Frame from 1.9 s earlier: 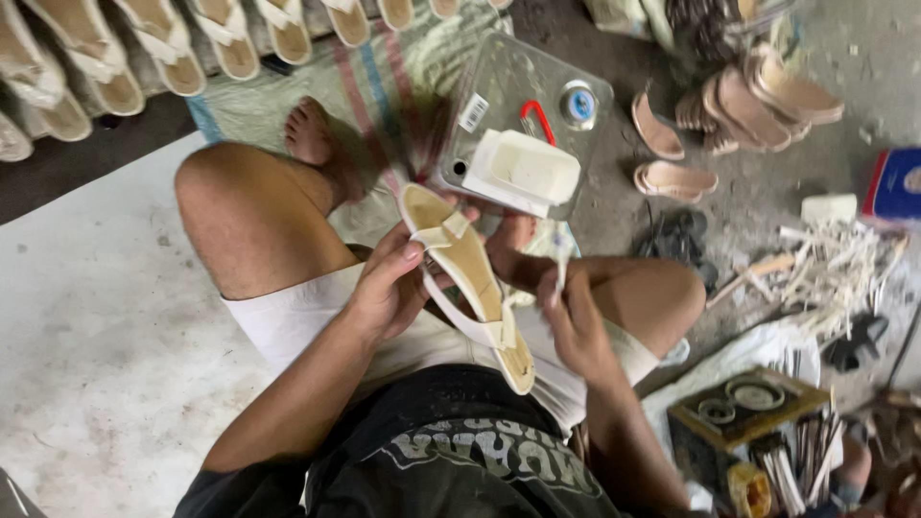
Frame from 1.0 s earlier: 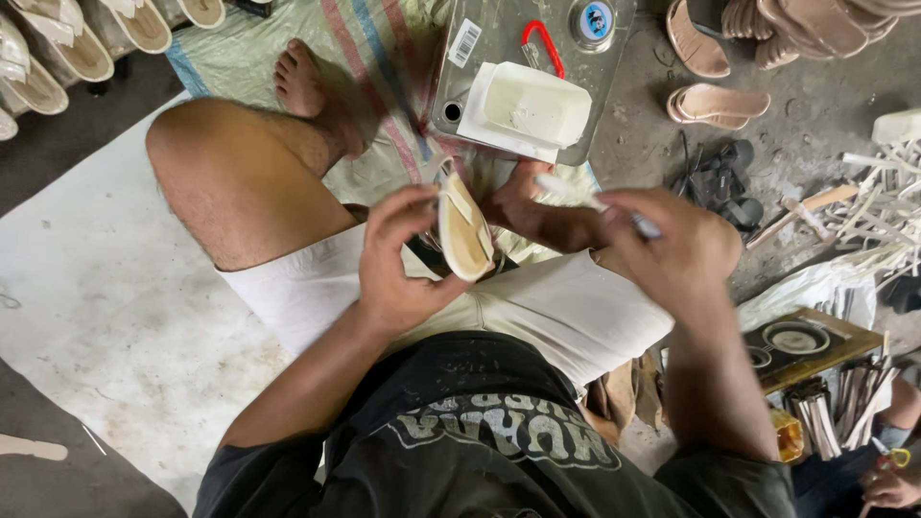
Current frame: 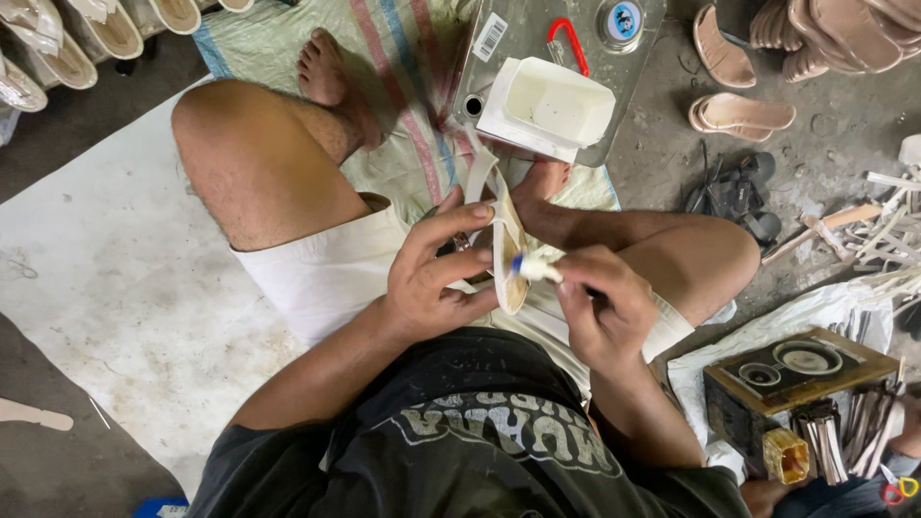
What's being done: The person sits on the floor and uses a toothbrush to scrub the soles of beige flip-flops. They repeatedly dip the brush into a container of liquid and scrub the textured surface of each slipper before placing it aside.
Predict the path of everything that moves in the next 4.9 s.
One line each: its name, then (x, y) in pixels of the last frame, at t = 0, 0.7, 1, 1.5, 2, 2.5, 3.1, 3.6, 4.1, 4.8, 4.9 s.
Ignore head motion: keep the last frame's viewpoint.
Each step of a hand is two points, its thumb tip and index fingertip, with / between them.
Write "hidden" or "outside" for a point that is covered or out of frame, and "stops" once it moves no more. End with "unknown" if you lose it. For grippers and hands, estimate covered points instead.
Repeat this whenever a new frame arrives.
white and blue toothbrush: (564, 276) (560, 282) (561, 269) (562, 281) (557, 284) (562, 288) (576, 279) (573, 244) (570, 93) (562, 231) (571, 216)
beige sandal with white straps: (502, 230) (509, 274) (513, 290) (506, 293) (503, 297) (499, 278) (463, 262) (462, 179) (445, 211) (509, 240) (515, 253)
left hand: (517, 287)/(488, 255) (512, 336)/(497, 234) (505, 355)/(505, 236) (490, 356)/(498, 230) (474, 327)/(496, 212) (475, 308)/(473, 191) (408, 256)/(443, 159) (447, 253)/(474, 183) (437, 226)/(461, 212) (480, 276)/(521, 250) (491, 293)/(529, 268)
right hand: (559, 277)/(560, 266) (562, 278)/(568, 270) (567, 268)/(571, 259) (566, 275)/(569, 269) (563, 276)/(563, 273) (564, 284)/(562, 279) (573, 287)/(565, 261) (520, 279)/(516, 250) (582, 113)/(577, 98) (575, 237)/(574, 219) (579, 225)/(579, 210)

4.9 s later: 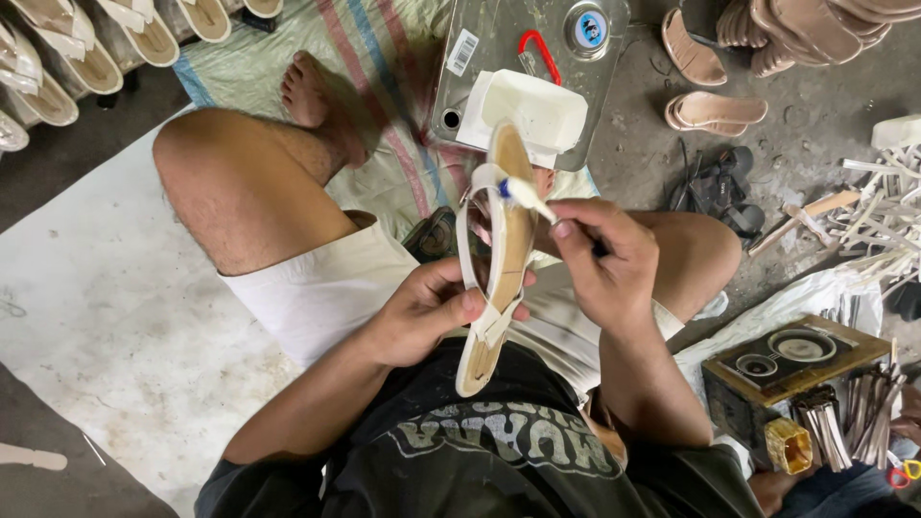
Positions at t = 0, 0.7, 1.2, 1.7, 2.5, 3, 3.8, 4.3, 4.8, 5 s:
white and blue toothbrush: (553, 219) (539, 270) (540, 289) (547, 295) (539, 284) (584, 338) (560, 113) (583, 223) (525, 296) (530, 298)
beige sandal with white straps: (499, 259) (481, 232) (458, 221) (433, 213) (436, 217) (452, 209) (470, 224) (455, 243) (476, 238) (475, 240)
left hand: (477, 299)/(514, 273) (461, 278)/(500, 252) (450, 265)/(483, 234) (450, 263)/(467, 224) (447, 256)/(469, 216) (439, 227)/(470, 208) (490, 267)/(444, 213) (470, 260)/(428, 256) (482, 257)/(466, 263) (476, 256)/(462, 253)
right hand: (561, 228)/(560, 213) (541, 270)/(541, 261) (540, 283)/(540, 278) (548, 290)/(546, 281) (545, 293)/(541, 283) (518, 292)/(547, 272) (569, 120)/(568, 106) (596, 232)/(587, 219) (528, 298)/(525, 286) (528, 305)/(527, 291)

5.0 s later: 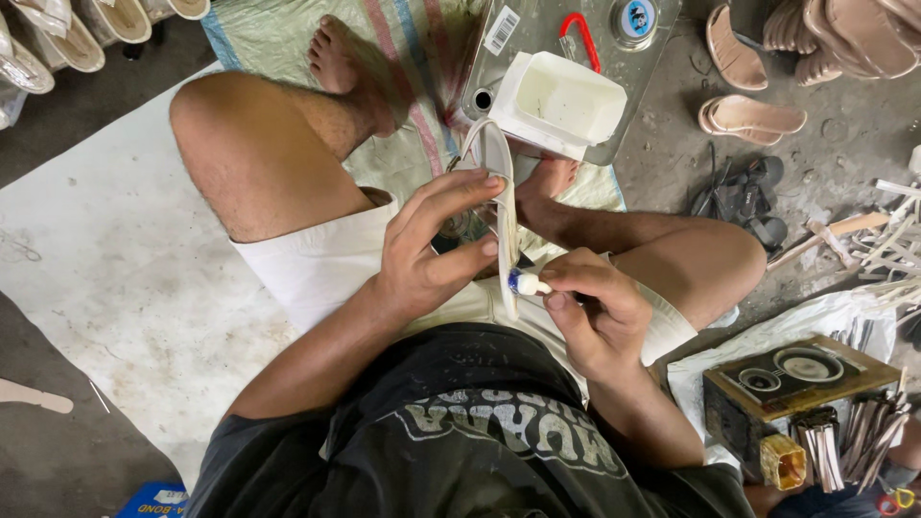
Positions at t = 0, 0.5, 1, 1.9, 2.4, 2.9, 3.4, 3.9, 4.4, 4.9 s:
white and blue toothbrush: (553, 289) (551, 285) (590, 198) (581, 285) (575, 228) (581, 236) (563, 256) (548, 269) (590, 223) (556, 277)
beige sandal with white straps: (504, 223) (511, 236) (517, 269) (490, 292) (495, 264) (506, 267) (503, 258) (498, 231) (487, 224) (475, 223)
left hand: (502, 240)/(491, 236) (517, 265)/(494, 210) (497, 275)/(520, 192) (475, 266)/(518, 201) (480, 243)/(501, 249) (489, 258)/(514, 261) (486, 246)/(507, 253) (475, 232)/(499, 233) (459, 250)/(476, 241) (485, 274)/(501, 244)
right hand: (550, 296)/(551, 282) (550, 288)/(553, 276) (596, 206)/(602, 192) (592, 279)/(596, 265) (583, 232)/(591, 221) (578, 235)/(585, 225) (573, 252)/(576, 243) (547, 267)/(556, 256) (601, 232)/(612, 219) (557, 275)/(563, 259)

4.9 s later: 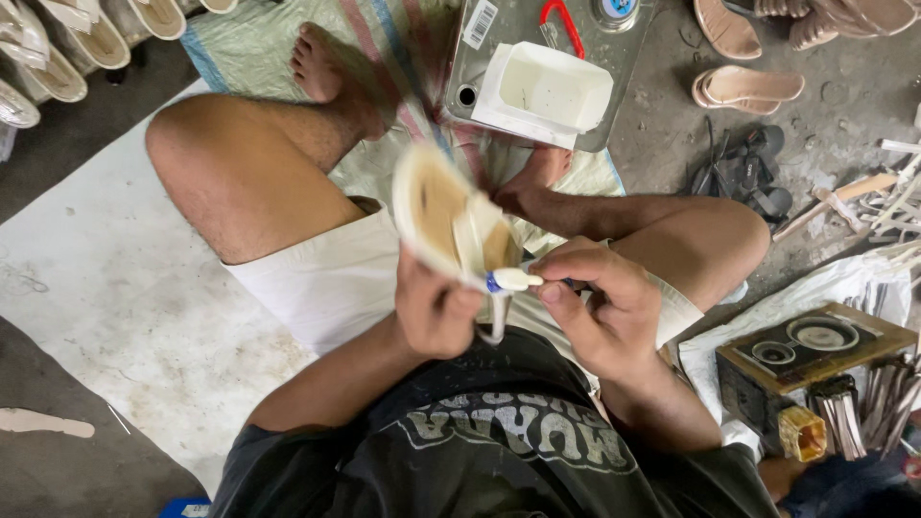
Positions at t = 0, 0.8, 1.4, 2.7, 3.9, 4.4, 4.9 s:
white and blue toothbrush: (544, 282) (534, 286) (528, 309) (536, 94) (447, 147) (442, 136) (460, 158)
beige sandal with white straps: (458, 233) (500, 210) (503, 204) (433, 215) hidden hidden outside
left hand: (471, 284)/(485, 252) (445, 229)/(470, 224) (440, 218)/(464, 215) (387, 299)/(340, 234) unknown
right hand: (545, 279)/(549, 263) (528, 284)/(537, 275) (530, 302)/(534, 290) (520, 132)/(495, 146) (418, 156)/(436, 152) (421, 158)/(435, 156) (428, 189)/(442, 181)

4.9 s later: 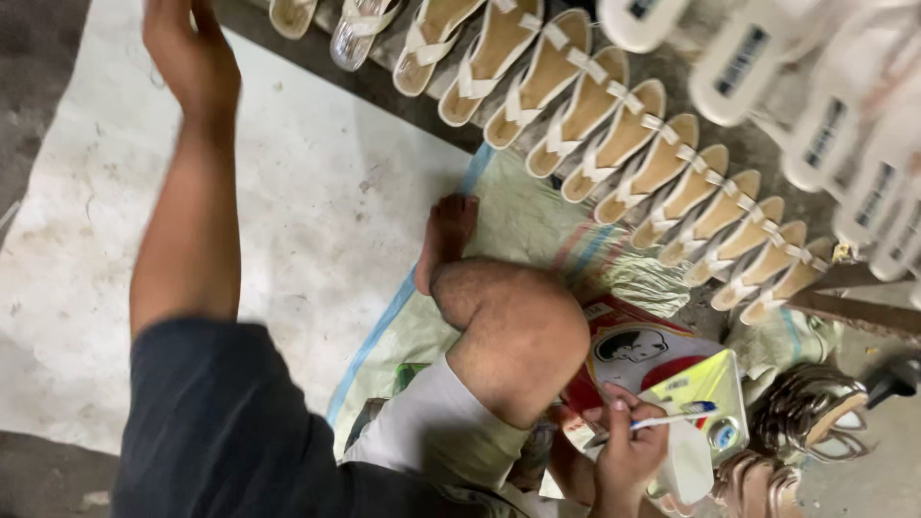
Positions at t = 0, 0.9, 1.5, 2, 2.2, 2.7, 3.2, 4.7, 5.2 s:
white and blue toothbrush: (665, 420) outside outside (756, 479) (747, 436) (750, 501) outside outside outside
beige sandal with white straps: hidden (735, 455) (714, 509) (682, 480) (653, 484) (705, 475) (728, 491) outside outside
right hand: (617, 403)/(631, 410) (673, 510)/outside outside (744, 490)/(762, 485) (741, 449)/(746, 438) (761, 515)/(756, 500) outside outside outside

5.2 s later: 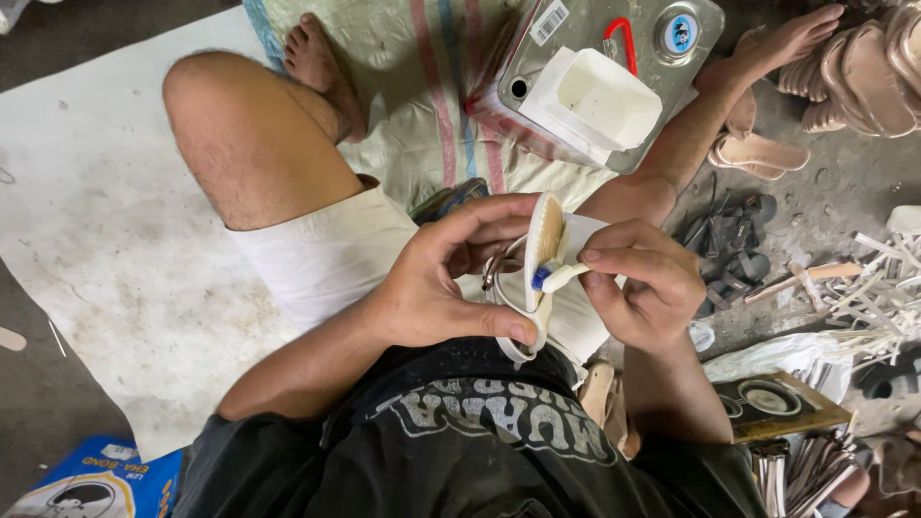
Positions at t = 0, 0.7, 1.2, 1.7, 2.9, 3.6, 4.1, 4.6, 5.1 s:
white and blue toothbrush: (584, 268) (587, 279) (592, 270) (592, 276) (557, 247) (639, 120) (603, 224) (577, 231) (565, 256)
beige sandal with white straps: (541, 273) (530, 269) (522, 258) (527, 257) (494, 170) (478, 200) (522, 215) (528, 230) (521, 195)
left hand: (521, 339)/(534, 201) (503, 293)/(510, 172) (503, 285)/(503, 163) (499, 288)/(506, 167) (495, 232)/(507, 167) (449, 203)/(466, 219) (488, 235)/(525, 226) (499, 250)/(531, 240) (496, 234)/(522, 224)
right hand: (587, 263)/(594, 254) (591, 272)/(598, 264) (604, 269)/(610, 259) (600, 272)/(609, 262) (554, 266)/(549, 239) (641, 132)/(639, 114) (609, 231)/(609, 210) (581, 235)/(585, 222) (569, 255)/(576, 245)

